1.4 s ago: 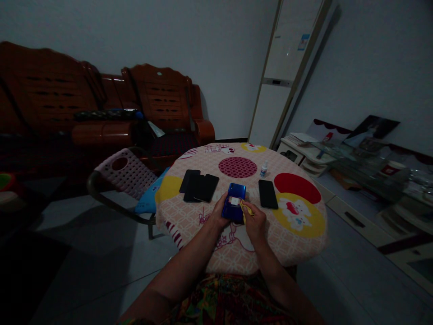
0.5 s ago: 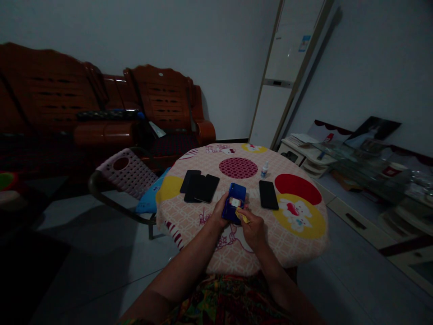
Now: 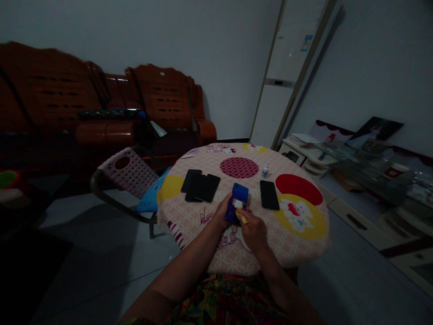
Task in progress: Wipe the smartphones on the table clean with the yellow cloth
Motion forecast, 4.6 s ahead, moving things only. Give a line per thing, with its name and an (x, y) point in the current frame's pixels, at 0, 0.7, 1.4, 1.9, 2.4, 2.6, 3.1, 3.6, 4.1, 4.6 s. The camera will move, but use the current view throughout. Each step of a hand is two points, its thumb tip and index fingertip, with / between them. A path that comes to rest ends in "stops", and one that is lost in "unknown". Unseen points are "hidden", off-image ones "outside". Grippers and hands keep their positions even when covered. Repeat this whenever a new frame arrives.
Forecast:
yellow cloth: (242, 216) (243, 217) (250, 216) (235, 216) (245, 200) (249, 194) (241, 206) (250, 194) (256, 193) (257, 202)
left hand: (232, 193)/(241, 199) (230, 193)/(243, 197) (233, 193)/(245, 202) (242, 198)/(244, 202) stops
right hand: (241, 219)/(235, 211) (243, 220)/(238, 212) (248, 216)/(245, 209) (237, 222)/(228, 211) (248, 204)/(240, 194) (250, 197)/(244, 188) (243, 210)/(236, 200) (252, 196)/(245, 189) (256, 190)/(251, 187) (256, 196)/(252, 193)

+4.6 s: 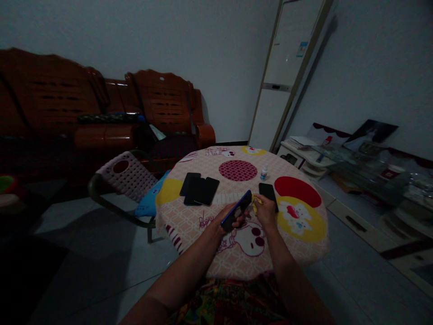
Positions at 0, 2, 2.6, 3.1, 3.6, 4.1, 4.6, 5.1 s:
yellow cloth: (256, 205) (252, 210) (261, 209) (261, 209) (248, 199) (239, 202) (244, 196) (234, 213)
left hand: (241, 203)/(246, 206) (237, 200)/(241, 202) (225, 196)/(236, 192) (225, 195)/(242, 194) (230, 195)/(245, 199) (228, 195)/(244, 203) (229, 194)/(246, 199) (226, 194)/(246, 201)
right hand: (255, 199)/(251, 196) (252, 205)/(250, 202) (262, 204)/(261, 200) (262, 204)/(262, 200) (248, 201)/(243, 194) (241, 205)/(234, 199) (246, 199)/(238, 192) (238, 218)/(228, 210)

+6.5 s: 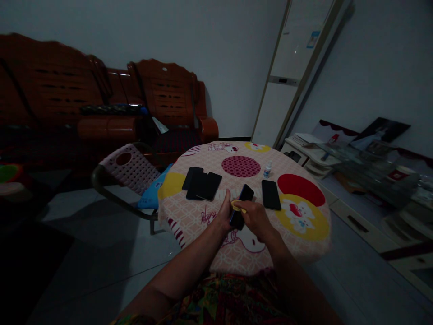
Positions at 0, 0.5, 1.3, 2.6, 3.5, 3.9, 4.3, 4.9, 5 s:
blue smartphone: (242, 207) (240, 210) (237, 202) (233, 201) stops
yellow cloth: (237, 207) (244, 193) (230, 217) (242, 213) (254, 210) (243, 215) stops
left hand: (229, 190)/(247, 200) (230, 190)/(248, 197) (231, 191)/(247, 198) (231, 194)/(240, 192) (229, 193)/(238, 190) stops
right hand: (241, 210)/(232, 204) (246, 196)/(239, 188) (236, 227)/(225, 221) (244, 219)/(238, 212) (253, 211)/(249, 205) (244, 220)/(238, 211) stops

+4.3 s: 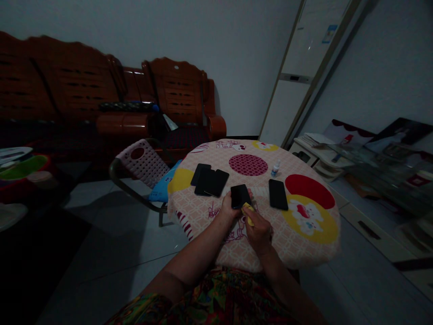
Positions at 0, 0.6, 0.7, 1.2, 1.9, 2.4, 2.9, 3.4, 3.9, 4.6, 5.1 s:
blue smartphone: (240, 197) (241, 197) (241, 197) (240, 197) (240, 197) (240, 197) (241, 197) (241, 197) (242, 199) (246, 204) (247, 205)
yellow cloth: (248, 212) (248, 213) (248, 213) (246, 212) (249, 212) (248, 212) (243, 214) (243, 214) (262, 209) stops
left hand: (236, 190)/(244, 187) (235, 190)/(244, 187) (235, 190)/(243, 188) (234, 189)/(243, 188) (234, 189)/(243, 187) (234, 190)/(243, 187) (233, 190)/(244, 187) (233, 190)/(244, 188) (237, 189)/(249, 190) (245, 193)/(256, 199) (244, 193)/(257, 201)
right hand: (248, 217)/(243, 208) (247, 217)/(242, 209) (247, 218)/(242, 209) (247, 218)/(241, 210) (249, 217)/(243, 208) (247, 218)/(242, 209) (244, 220)/(237, 211) (244, 220)/(236, 211) (263, 209)/(262, 201) (265, 205)/(263, 198) (264, 206)/(262, 199)

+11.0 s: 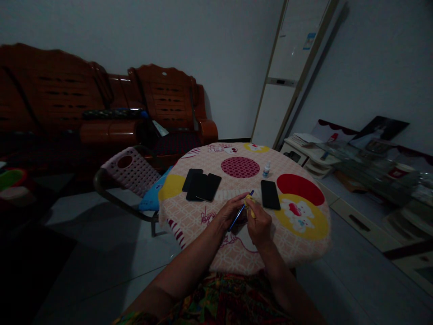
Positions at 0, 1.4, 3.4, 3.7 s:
blue smartphone: (240, 212) hidden (233, 203) (231, 203)
yellow cloth: (250, 204) (249, 202) (238, 218) (244, 216)
right hand: (251, 210)/(245, 199) (250, 208)/(244, 199) (239, 225)/(232, 218) (245, 218)/(241, 210)

